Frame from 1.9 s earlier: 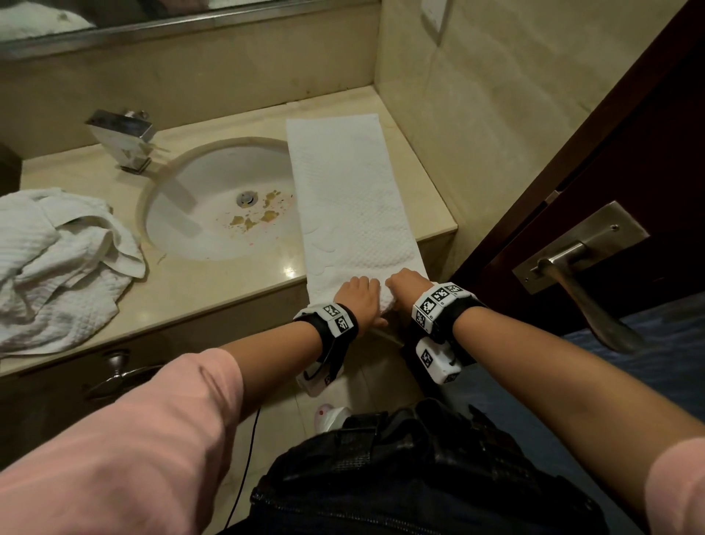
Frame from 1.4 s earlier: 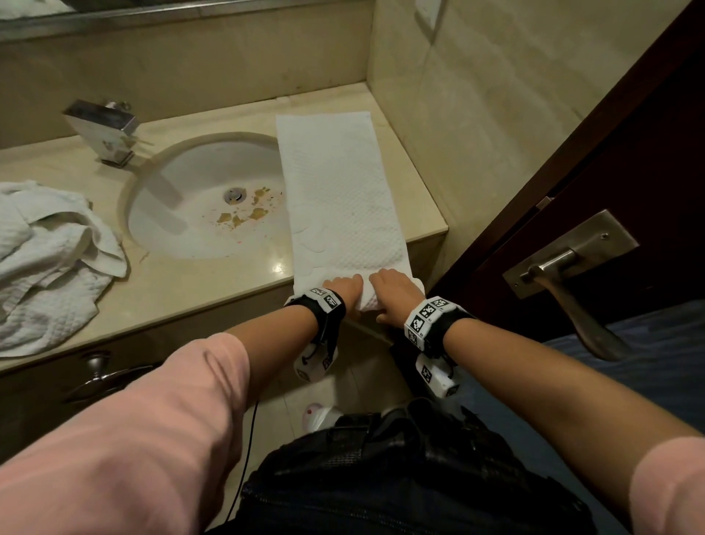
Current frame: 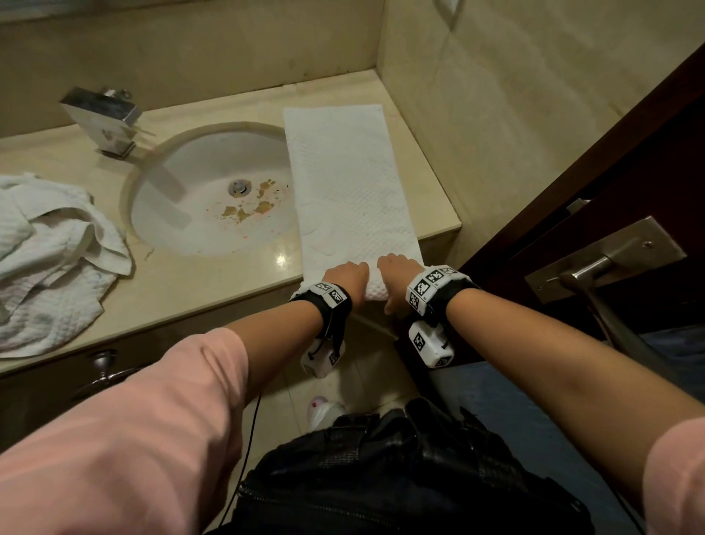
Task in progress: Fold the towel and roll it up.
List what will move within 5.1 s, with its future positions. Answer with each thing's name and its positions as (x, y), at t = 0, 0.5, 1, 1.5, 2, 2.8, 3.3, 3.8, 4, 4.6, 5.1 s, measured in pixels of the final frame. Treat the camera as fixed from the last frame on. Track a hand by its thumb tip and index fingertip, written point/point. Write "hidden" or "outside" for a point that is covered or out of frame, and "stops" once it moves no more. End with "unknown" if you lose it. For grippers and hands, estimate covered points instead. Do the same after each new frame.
left hand: (358, 290)/(359, 279) (360, 294)/(357, 269) (358, 279)/(356, 262) (363, 287)/(356, 262) (363, 294)/(359, 257) (366, 280)/(355, 269) (366, 273)/(352, 267) (360, 285)/(351, 256) (354, 280)/(352, 258) (358, 268)/(345, 257) (353, 262)/(349, 255)
right hand: (386, 312)/(384, 270) (390, 268)/(383, 263) (388, 274)/(382, 253) (383, 284)/(378, 267) (383, 281)/(377, 265) (387, 268)/(382, 252) (389, 267)/(380, 251) (379, 275)/(377, 254) (375, 278)/(377, 263) (387, 274)/(379, 241) (382, 248)/(380, 247)

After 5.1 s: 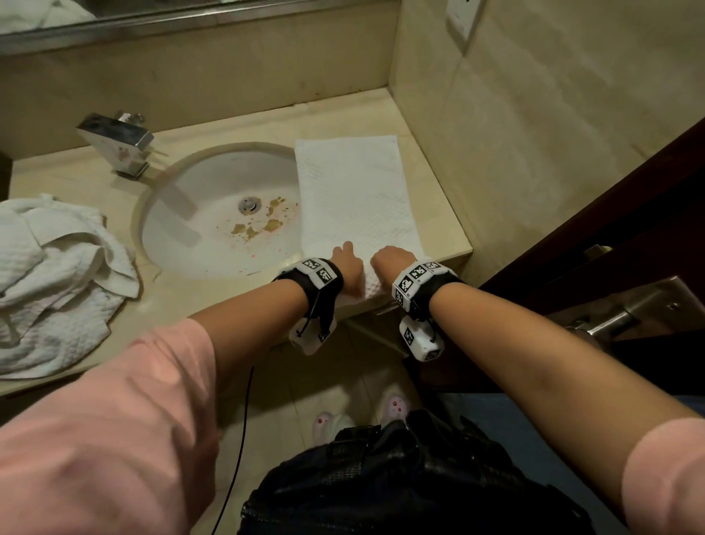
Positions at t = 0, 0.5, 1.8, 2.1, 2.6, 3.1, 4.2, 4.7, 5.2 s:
left hand: (359, 290)/(355, 282) (347, 282)/(352, 267) (347, 263)/(350, 255) (348, 258)/(350, 249) (357, 282)/(356, 260) (357, 278)/(355, 262) (359, 271)/(357, 240) (365, 270)/(355, 236) (365, 263)/(353, 230)
right hand: (389, 275)/(387, 274) (388, 289)/(382, 269) (380, 256)/(383, 256) (380, 260)/(379, 255) (381, 276)/(386, 257) (376, 297)/(374, 251) (376, 263)/(380, 250) (369, 262)/(372, 241) (392, 262)/(391, 244)

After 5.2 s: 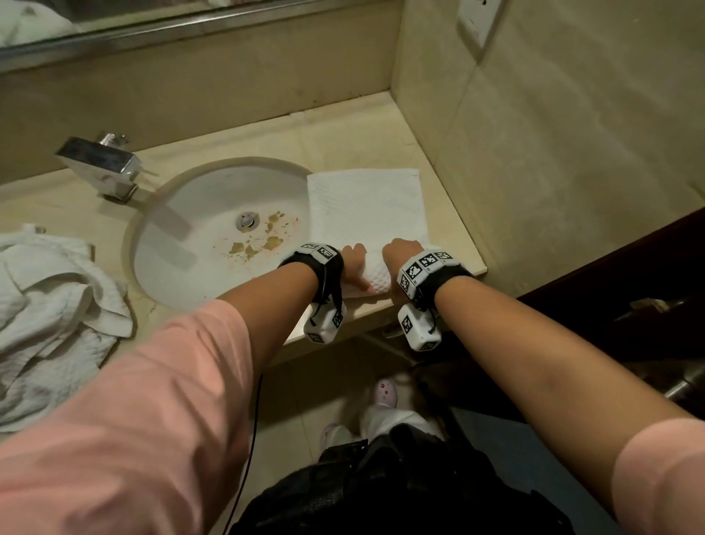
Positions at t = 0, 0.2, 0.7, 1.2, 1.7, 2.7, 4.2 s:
white textured towel: (370, 234) (371, 231) (371, 226) (374, 228) (372, 235) (367, 216) (370, 222)
left hand: (373, 290)/(359, 252) (369, 292)/(366, 251) (362, 268)/(360, 262) (363, 265)/(357, 255) (366, 265)/(364, 245) (359, 275)/(356, 248) (362, 245)/(362, 215)
right hand: (403, 290)/(401, 270) (397, 288)/(396, 266) (388, 288)/(394, 260) (387, 270)/(393, 247) (393, 261)/(391, 244) (386, 250)/(385, 232) (393, 245)/(382, 219)

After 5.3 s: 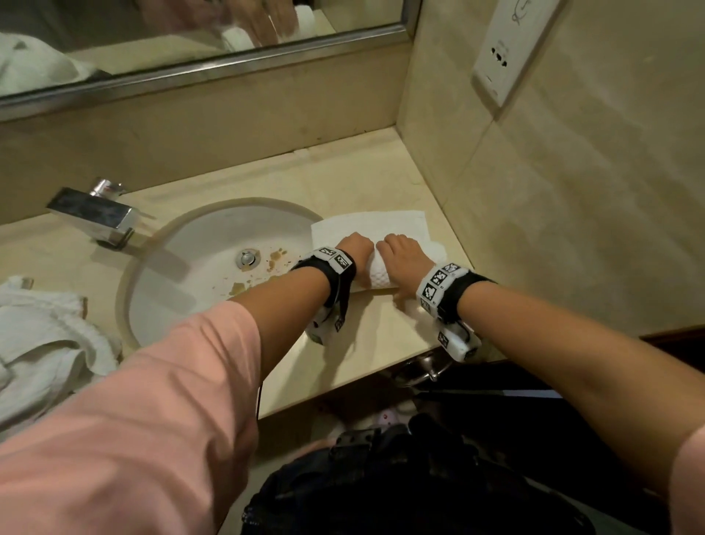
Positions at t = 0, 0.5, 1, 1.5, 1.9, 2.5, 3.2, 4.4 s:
white textured towel: (378, 263) (379, 256) (379, 242) (381, 238) (380, 237) (370, 227) (377, 218) (361, 219)
left hand: (374, 285)/(366, 264) (371, 278)/(369, 258) (366, 245)/(370, 234) (378, 254)/(367, 241) (379, 254)/(365, 236) (368, 234)/(370, 208) (371, 247)/(368, 205) (328, 205)/(330, 218)
right hand: (398, 301)/(388, 254) (398, 267)/(388, 247) (395, 256)/(388, 242) (400, 258)/(390, 222) (396, 241)/(388, 224) (386, 205)/(387, 201) (391, 204)/(406, 201) (395, 199)/(407, 209)

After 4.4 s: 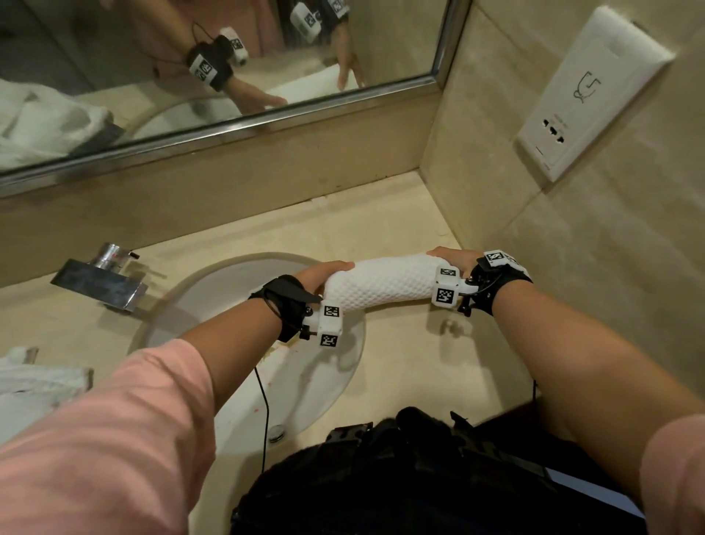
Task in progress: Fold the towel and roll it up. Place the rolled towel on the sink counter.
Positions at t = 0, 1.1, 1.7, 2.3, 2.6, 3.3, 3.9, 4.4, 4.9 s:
white textured towel: (386, 281) (220, 314) outside outside outside outside outside outside outside
left hand: (351, 270)/(353, 283) (141, 311)/(162, 321) outside outside outside outside outside outside outside
right hand: (423, 258)/(435, 268) (284, 262)/(292, 285) (11, 366)/(95, 345) outside outside/(6, 316) (23, 302)/(75, 300) (12, 304)/(63, 292) (1, 310)/(44, 310) outside

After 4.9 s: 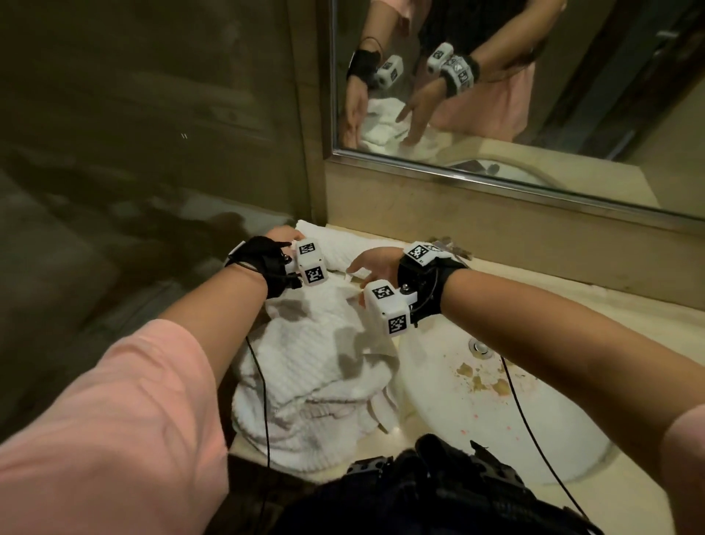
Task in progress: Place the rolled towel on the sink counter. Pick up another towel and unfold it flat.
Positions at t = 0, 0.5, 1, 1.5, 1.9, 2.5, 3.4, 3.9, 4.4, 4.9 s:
white textured towel: (317, 364) (309, 360) (345, 350) (471, 421) (576, 501) outside outside outside outside outside
left hand: (305, 240)/(305, 241) (295, 272)/(310, 281) (335, 292)/(336, 314) (511, 308)/(613, 495) unknown
right hand: (352, 275)/(361, 284) (313, 300)/(319, 315) (377, 281)/(363, 291) outside unknown

